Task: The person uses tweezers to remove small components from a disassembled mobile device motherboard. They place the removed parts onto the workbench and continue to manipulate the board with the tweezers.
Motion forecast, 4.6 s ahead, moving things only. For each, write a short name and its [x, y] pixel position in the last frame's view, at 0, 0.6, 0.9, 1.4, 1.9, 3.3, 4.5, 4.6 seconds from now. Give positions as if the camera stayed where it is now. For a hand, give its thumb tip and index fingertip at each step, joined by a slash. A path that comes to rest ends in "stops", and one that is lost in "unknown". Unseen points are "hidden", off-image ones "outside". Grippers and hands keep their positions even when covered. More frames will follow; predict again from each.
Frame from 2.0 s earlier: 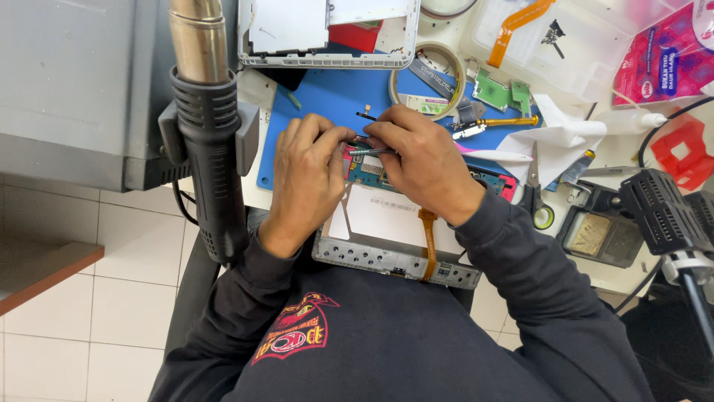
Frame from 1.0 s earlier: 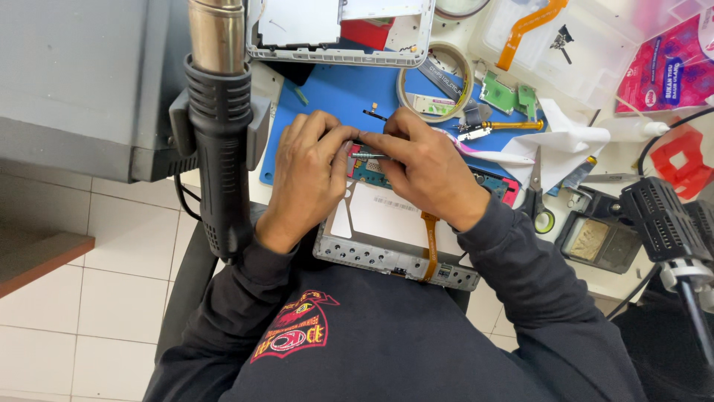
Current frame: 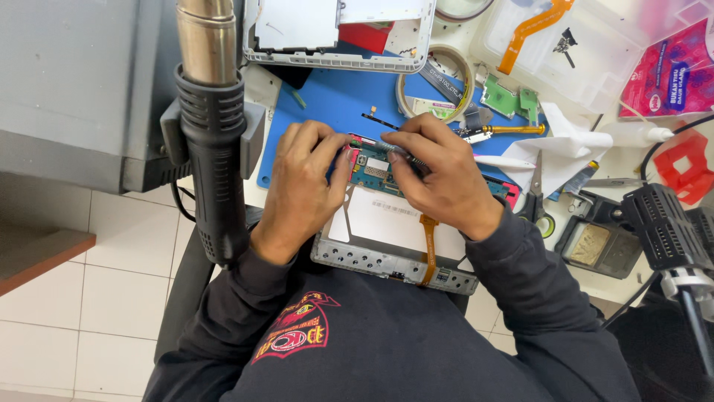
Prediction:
green-handled metal tweezers: [402, 155] [456, 120] [400, 153] [374, 180] [372, 179] [370, 173] [429, 152] [452, 145]
right hand: [394, 150]/[380, 139] [435, 126]/[409, 119] [396, 148]/[385, 139] [373, 161]/[365, 147] [372, 165]/[365, 147] [371, 166]/[362, 146] [416, 154]/[396, 141] [428, 152]/[412, 139]

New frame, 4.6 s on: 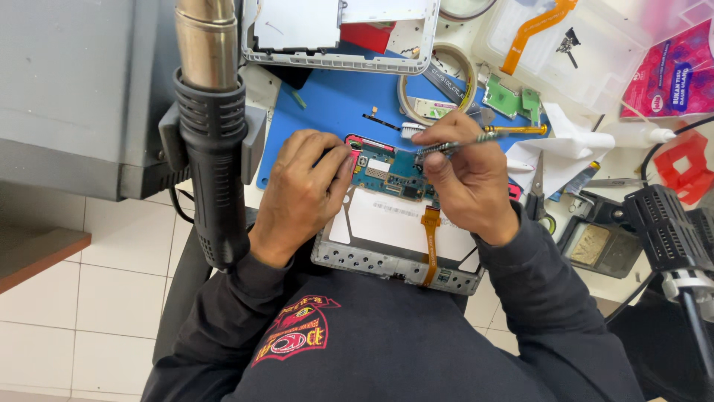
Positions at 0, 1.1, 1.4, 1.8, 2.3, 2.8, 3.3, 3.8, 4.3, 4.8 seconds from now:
green-handled metal tweezers: [455, 145] [412, 177] [413, 175] [411, 173] [414, 173] [411, 173] [408, 177] [404, 172] [409, 166] [416, 164]
right hand: [430, 153]/[414, 139] [374, 166]/[382, 164] [376, 163]/[384, 161] [374, 163]/[383, 160] [373, 161]/[384, 160] [372, 161]/[382, 160] [370, 165]/[379, 165] [366, 163]/[372, 162] [371, 156]/[379, 157] [377, 152]/[387, 152]

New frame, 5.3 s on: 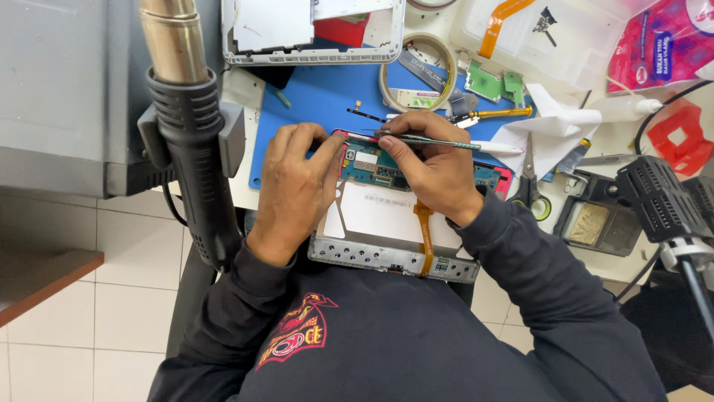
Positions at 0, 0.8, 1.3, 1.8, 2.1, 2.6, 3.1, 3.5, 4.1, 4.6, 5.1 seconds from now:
green-handled metal tweezers: [422, 140] [488, 138] [487, 157] [477, 166] [472, 172] [510, 166] [550, 171] [532, 182] [564, 168] [561, 169] [555, 169]
thin black flex cable strip: [366, 115] [366, 115] [366, 115] [366, 115] [366, 115] [371, 122] [436, 141] [469, 167] [506, 160] [498, 168] [495, 166]
left hand: [338, 146]/[342, 140] [351, 155]/[345, 146] [361, 149]/[355, 138] [359, 149]/[350, 127] [353, 115]/[352, 102] [353, 125]/[347, 131] [420, 147]/[416, 148] [465, 173]/[464, 174] [504, 173]/[529, 160] [501, 170]/[509, 165] [493, 172]/[496, 172]
right hand: [387, 136]/[396, 130] [439, 128]/[452, 124] [444, 153]/[456, 147] [437, 159]/[447, 152] [432, 162]/[439, 155] [473, 156]/[482, 147] [534, 154]/[511, 145] [497, 174]/[485, 160] [517, 178]/[510, 174] [519, 183]/[510, 175] [514, 174]/[507, 170]

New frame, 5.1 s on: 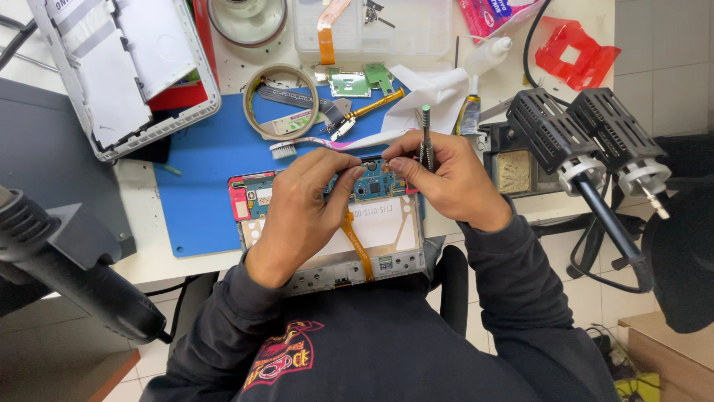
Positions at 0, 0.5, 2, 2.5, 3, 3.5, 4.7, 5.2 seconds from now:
green-handled metal tweezers: [425, 141] [424, 141] [390, 144] [387, 148] [386, 151] [391, 153] stops
left hand: [359, 168]/[363, 166] [353, 169]/[360, 167] [339, 165]/[348, 157] [340, 171]/[356, 160] [340, 171]/[353, 162] [345, 174]/[359, 162] [350, 184]/[380, 167] [366, 188]/[381, 168]

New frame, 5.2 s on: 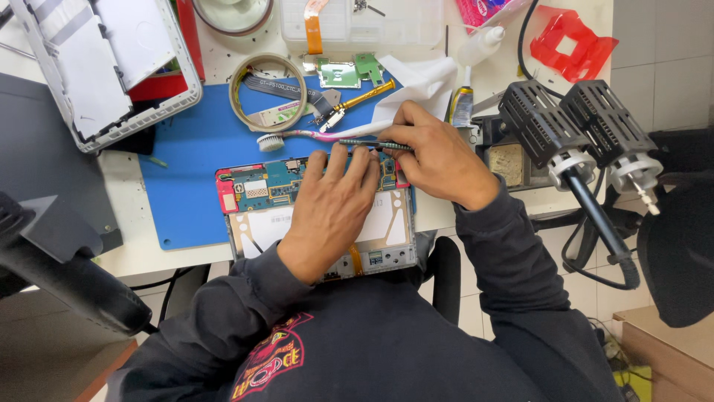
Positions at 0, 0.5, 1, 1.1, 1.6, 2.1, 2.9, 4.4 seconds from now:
thin black flex cable strip: [374, 150] [375, 150] [367, 153] [366, 154] hidden hidden hidden [356, 151]
left hand: [359, 181]/[373, 161] [345, 179]/[367, 157] [336, 165]/[344, 157] [338, 161]/[345, 157] [344, 160]/[345, 160] [345, 158]/[346, 163] [350, 161]/[353, 160] [317, 183]/[336, 161]
right hand: [395, 147]/[379, 144] [398, 147]/[381, 143] [398, 151]/[373, 146] [397, 152]/[373, 146] [392, 154]/[364, 149] [395, 153]/[370, 146] [403, 154]/[381, 147] [389, 164]/[376, 143]

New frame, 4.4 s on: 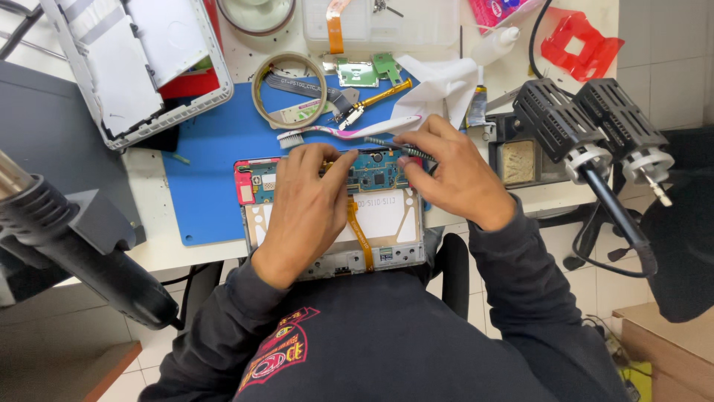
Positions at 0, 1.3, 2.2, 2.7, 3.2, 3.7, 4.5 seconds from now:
green-handled metal tweezers: [406, 148] [396, 181] [360, 165] [354, 142] [317, 167] [310, 170] [246, 143]
left hand: [336, 180]/[354, 158] [219, 182]/[223, 150] [302, 193]/[281, 163] [303, 191]/[287, 164] [299, 192]/[294, 175] [276, 177]/[276, 165] [282, 201]/[282, 184]
right hand: [406, 161]/[393, 141] [386, 182]/[375, 156] [357, 183]/[356, 152] [363, 150]/[351, 132] [336, 174]/[326, 161] [328, 172]/[319, 156] [270, 132]/[279, 133]

